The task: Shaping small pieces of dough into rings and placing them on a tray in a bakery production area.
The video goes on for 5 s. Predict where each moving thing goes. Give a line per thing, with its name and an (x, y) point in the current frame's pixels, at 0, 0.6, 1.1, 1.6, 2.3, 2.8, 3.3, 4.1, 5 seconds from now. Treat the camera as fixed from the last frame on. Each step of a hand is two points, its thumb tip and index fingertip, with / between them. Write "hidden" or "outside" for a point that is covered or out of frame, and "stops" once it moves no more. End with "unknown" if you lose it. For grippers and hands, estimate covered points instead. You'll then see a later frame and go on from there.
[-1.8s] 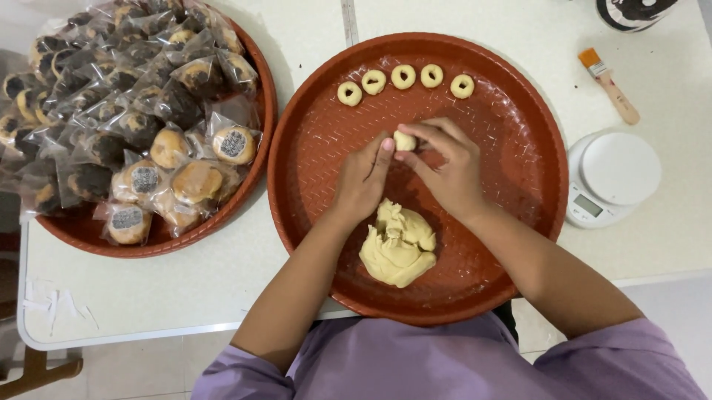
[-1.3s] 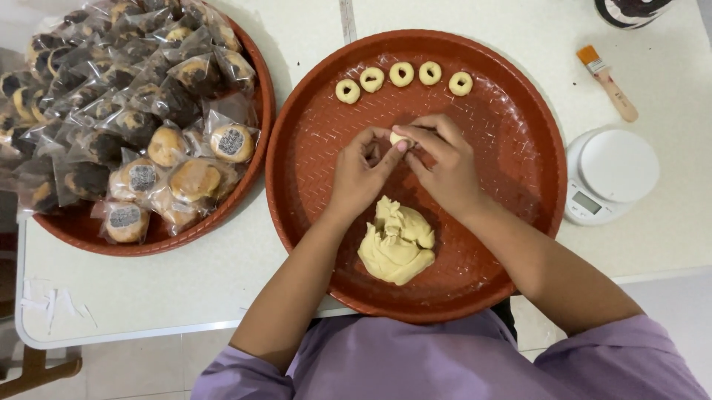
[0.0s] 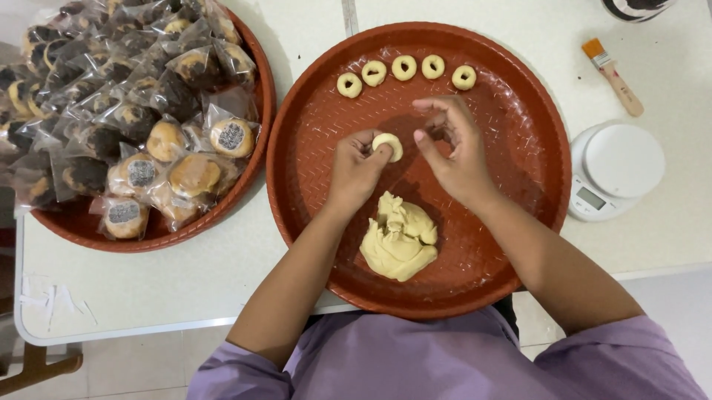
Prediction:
small dough piece shaped into a ring: (387, 147) (395, 139) (400, 137) (405, 137) (401, 140) (407, 146) (409, 162) (405, 158) (401, 147)
left hand: (392, 146)/(399, 145) (402, 144)/(408, 140) (406, 140)/(406, 141) (416, 138)/(416, 139) (399, 143)/(405, 143) (384, 136)/(387, 153) (400, 140)/(392, 164) (397, 148)/(398, 162) (389, 131)/(379, 155)
right hand: (418, 130)/(418, 103) (401, 143)/(399, 125) (404, 139)/(396, 146) (411, 137)/(400, 146) (411, 140)/(402, 153) (426, 124)/(408, 146) (420, 126)/(409, 161) (412, 147)/(409, 172) (413, 130)/(398, 142)

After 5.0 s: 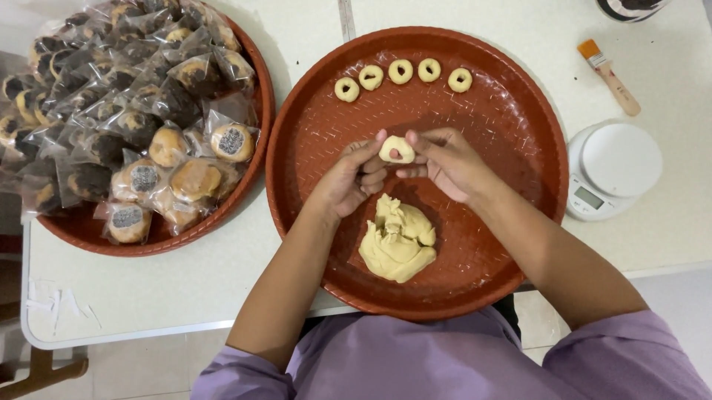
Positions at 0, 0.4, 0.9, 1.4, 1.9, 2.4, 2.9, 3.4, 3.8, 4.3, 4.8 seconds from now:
small dough piece shaped into a ring: (397, 150) (395, 153) (397, 145) (397, 152) (398, 166) (399, 159) (397, 153) (399, 136) (401, 132) (404, 130) (390, 135)
left hand: (384, 135)/(375, 158) (386, 135)/(383, 161) (389, 130)/(397, 147) (387, 138)/(392, 154) (394, 147)/(393, 166) (391, 135)/(382, 163) (387, 135)/(375, 158) (378, 133)/(383, 149) (374, 131)/(385, 132) (374, 129)/(389, 123) (393, 132)/(401, 134)
right hand: (409, 133)/(395, 145) (402, 142)/(394, 127) (397, 148)/(392, 144) (400, 157)/(395, 160) (405, 143)/(393, 157) (407, 138)/(399, 165) (402, 139)/(395, 155) (412, 132)/(400, 131) (417, 132)/(410, 125) (420, 131)/(414, 122) (404, 137)/(402, 130)

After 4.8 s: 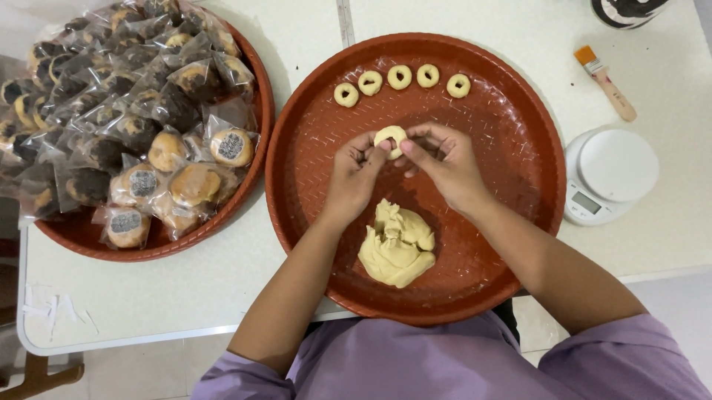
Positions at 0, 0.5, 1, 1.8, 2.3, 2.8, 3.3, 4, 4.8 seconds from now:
small dough piece shaped into a ring: (390, 141) (394, 143) (391, 157) (384, 163) (397, 151) (398, 151) (394, 152) (395, 159) (390, 151)
left hand: (393, 138)/(401, 140) (400, 143)/(403, 147) (386, 138)/(383, 159) (385, 143)/(382, 164) (388, 146)/(402, 152) (389, 148)/(403, 153) (388, 149)/(401, 153) (384, 137)/(378, 171) (403, 140)/(404, 154)
right hand: (403, 143)/(401, 136) (396, 147)/(396, 128) (398, 149)/(393, 139) (397, 157)/(395, 133) (384, 176)/(394, 125) (382, 174)/(395, 131) (380, 174)/(395, 128) (383, 181)/(393, 133) (395, 156)/(390, 156)

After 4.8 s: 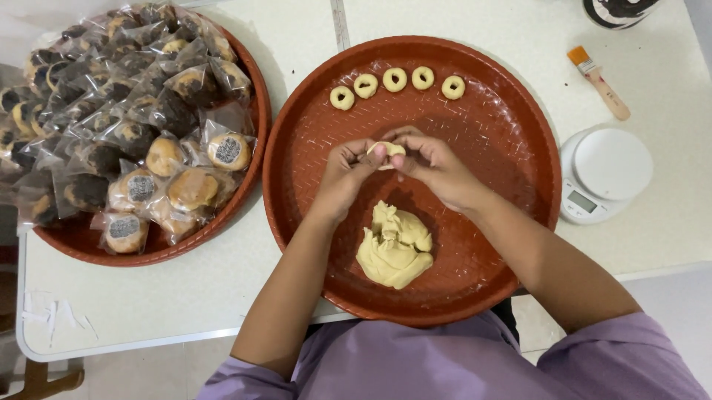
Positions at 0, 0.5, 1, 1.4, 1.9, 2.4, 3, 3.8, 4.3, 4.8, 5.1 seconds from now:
small dough piece shaped into a ring: (386, 153) (395, 160) (392, 163) (392, 162) (394, 172) (397, 175) (390, 164) (390, 155) (391, 154) (391, 145) (395, 143)
left hand: (398, 142)/(399, 156) (387, 144)/(395, 166) (382, 145)/(383, 171) (383, 144)/(382, 171) (395, 153)/(397, 180) (392, 151)/(391, 182) (380, 149)/(383, 173) (372, 139)/(383, 160) (377, 143)/(380, 167) (375, 142)/(382, 155) (376, 142)/(386, 156)
right hand: (391, 158)/(386, 158) (412, 136)/(393, 160) (407, 153)/(397, 170) (403, 148)/(400, 170) (395, 164)/(398, 188) (414, 144)/(403, 187) (413, 130)/(392, 167) (396, 153)/(395, 138) (403, 142)/(389, 136) (400, 141)/(389, 147) (394, 157)/(393, 142)

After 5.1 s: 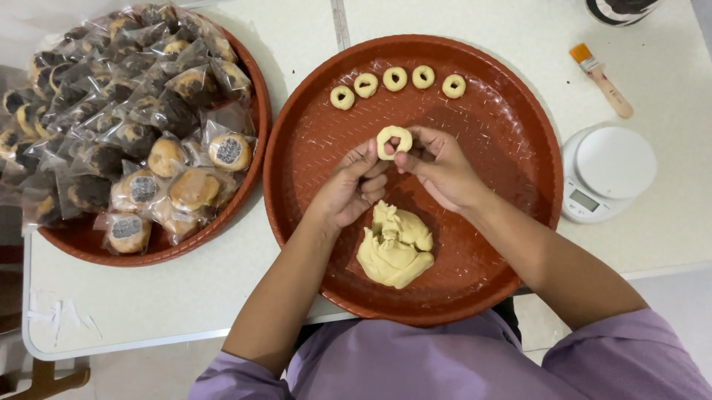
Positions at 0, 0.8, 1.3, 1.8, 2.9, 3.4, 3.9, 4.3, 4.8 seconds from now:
small dough piece shaped into a ring: (394, 142) (391, 155) (396, 178) (393, 172) (389, 150) (392, 152) stops
left hand: (375, 142)/(386, 156) (376, 145)/(386, 166) (383, 151)/(379, 181) (391, 152)/(384, 176) (373, 150)/(385, 159) (377, 145)/(390, 158) (381, 145)/(391, 160) (376, 140)/(382, 158) (384, 144)/(387, 162)
right hand: (393, 157)/(392, 142) (403, 150)/(390, 163) (411, 144)/(405, 183) (397, 157)/(404, 182) (401, 156)/(394, 159) (399, 153)/(411, 112) (394, 156)/(390, 142) (391, 156)/(392, 129) (399, 145)/(392, 134)

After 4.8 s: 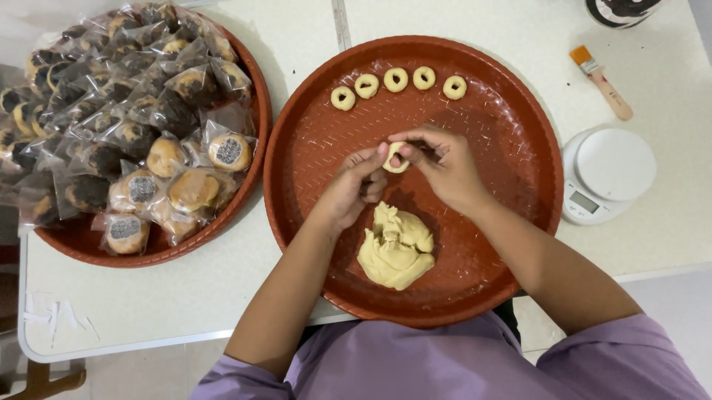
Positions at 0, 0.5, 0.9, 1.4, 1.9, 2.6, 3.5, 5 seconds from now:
small dough piece shaped into a ring: (396, 157) (389, 154) (477, 92) (484, 106) (482, 113) stops
small ragged piece of dough: hidden hidden hidden hidden hidden hidden (421, 187) (505, 138)
left hand: (386, 144)/(389, 163) (378, 142)/(380, 160) (380, 148)/(386, 152) (381, 159)/(384, 166) (355, 148)/(366, 157) (421, 264)/(411, 191) (414, 230)/(410, 197) (395, 225)/(388, 200)
right hand: (401, 146)/(394, 135) (397, 153)/(396, 130) (474, 94)/(482, 80) (498, 101)/(495, 88) (424, 145)/(416, 123) (400, 226)/(379, 221) (426, 169)/(416, 179) (538, 119)/(516, 121)

